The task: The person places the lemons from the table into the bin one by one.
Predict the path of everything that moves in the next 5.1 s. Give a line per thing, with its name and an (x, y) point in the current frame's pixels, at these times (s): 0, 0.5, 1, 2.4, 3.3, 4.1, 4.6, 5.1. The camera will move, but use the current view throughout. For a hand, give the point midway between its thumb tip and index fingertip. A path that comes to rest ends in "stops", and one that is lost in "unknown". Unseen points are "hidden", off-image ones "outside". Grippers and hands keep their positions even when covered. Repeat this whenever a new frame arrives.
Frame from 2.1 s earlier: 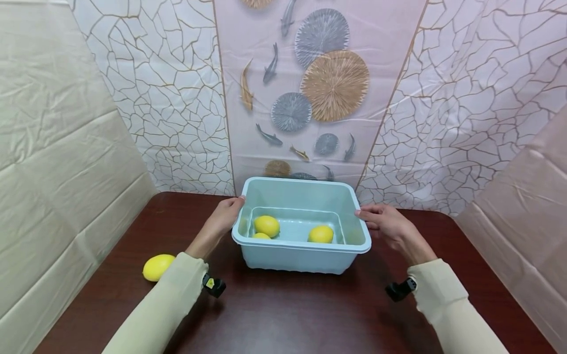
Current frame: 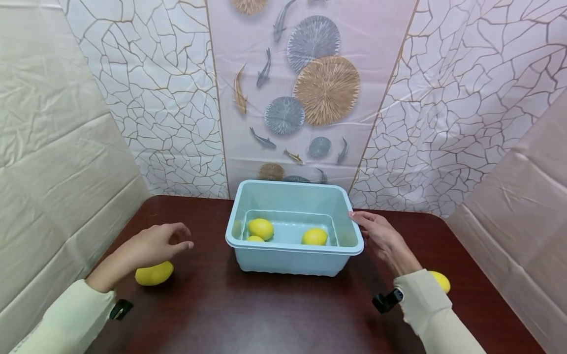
yellow lemon: (154, 273) (154, 273) (160, 269) (169, 248) (185, 223) (219, 211) (231, 208) (251, 204)
left hand: (198, 242) (183, 264) (177, 270) (186, 249) (203, 221) (233, 208) (245, 206) (264, 202)

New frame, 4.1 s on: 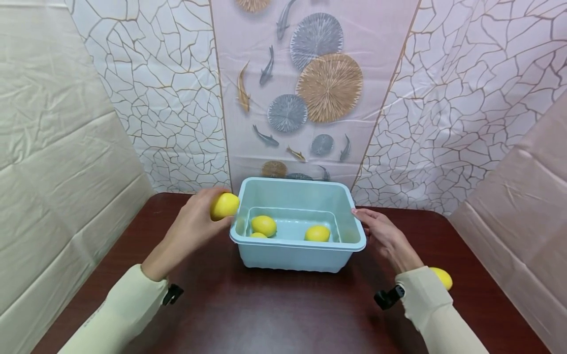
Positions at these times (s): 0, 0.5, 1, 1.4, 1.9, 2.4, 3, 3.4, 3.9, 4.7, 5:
yellow lemon: (224, 206) (237, 204) (256, 200) (263, 201) (270, 206) (274, 208) (282, 204) (278, 213) (278, 227) (279, 230) (281, 234)
left hand: (237, 205) (248, 203) (267, 199) (274, 200) (281, 208) (284, 209) (290, 207) (284, 217) (287, 229) stops

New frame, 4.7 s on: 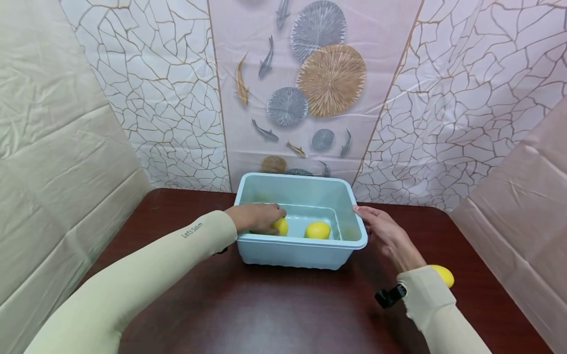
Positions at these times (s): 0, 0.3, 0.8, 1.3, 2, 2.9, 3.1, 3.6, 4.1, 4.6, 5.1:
left hand: (288, 226) (287, 223) (287, 212) (277, 205) (266, 201) (242, 195) (243, 197) stops
right hand: (355, 208) (355, 207) (354, 207) (354, 207) (354, 207) (353, 208) (353, 208) (353, 208) (355, 210) (366, 217) (379, 222)

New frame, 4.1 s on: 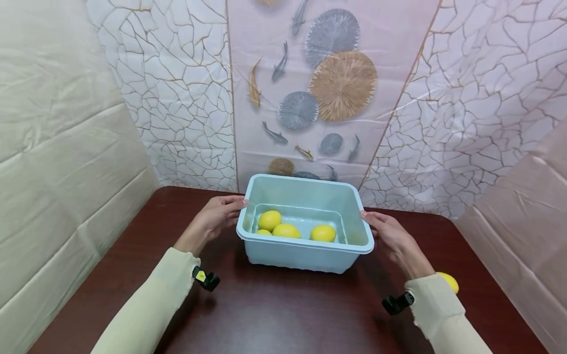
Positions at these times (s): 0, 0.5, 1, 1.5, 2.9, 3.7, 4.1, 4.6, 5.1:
yellow lemon: (448, 283) (448, 283) (448, 283) hidden (437, 283) (436, 283) (436, 277) (429, 265) (423, 257)
right hand: (362, 214) (373, 221) (386, 227) (396, 242) (429, 273) (427, 278) (428, 270) (419, 261) (416, 253)

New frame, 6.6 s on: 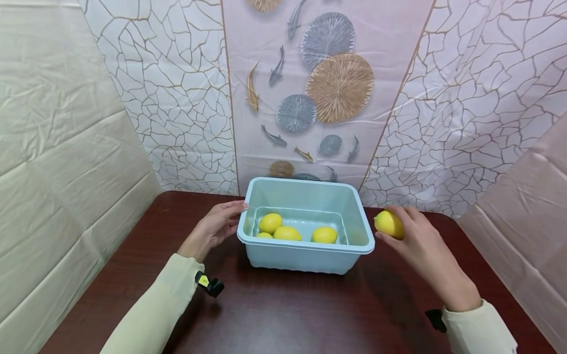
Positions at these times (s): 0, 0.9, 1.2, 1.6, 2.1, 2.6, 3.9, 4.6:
yellow lemon: (390, 225) (361, 210) (352, 208) (344, 207) (327, 208) (324, 213) (331, 221) (331, 221)
right hand: (386, 222) (359, 210) (349, 208) (341, 205) (327, 208) (324, 214) (335, 214) (333, 205)

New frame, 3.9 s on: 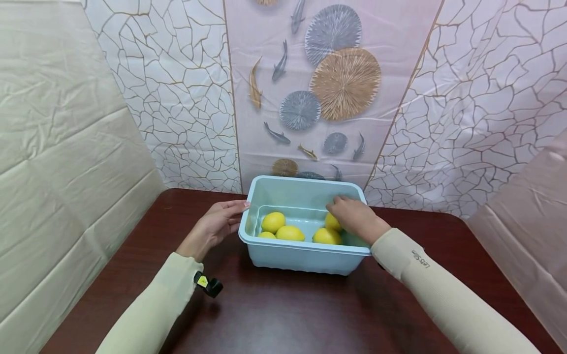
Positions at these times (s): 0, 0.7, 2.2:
right hand: (339, 214) (337, 204) (372, 216)

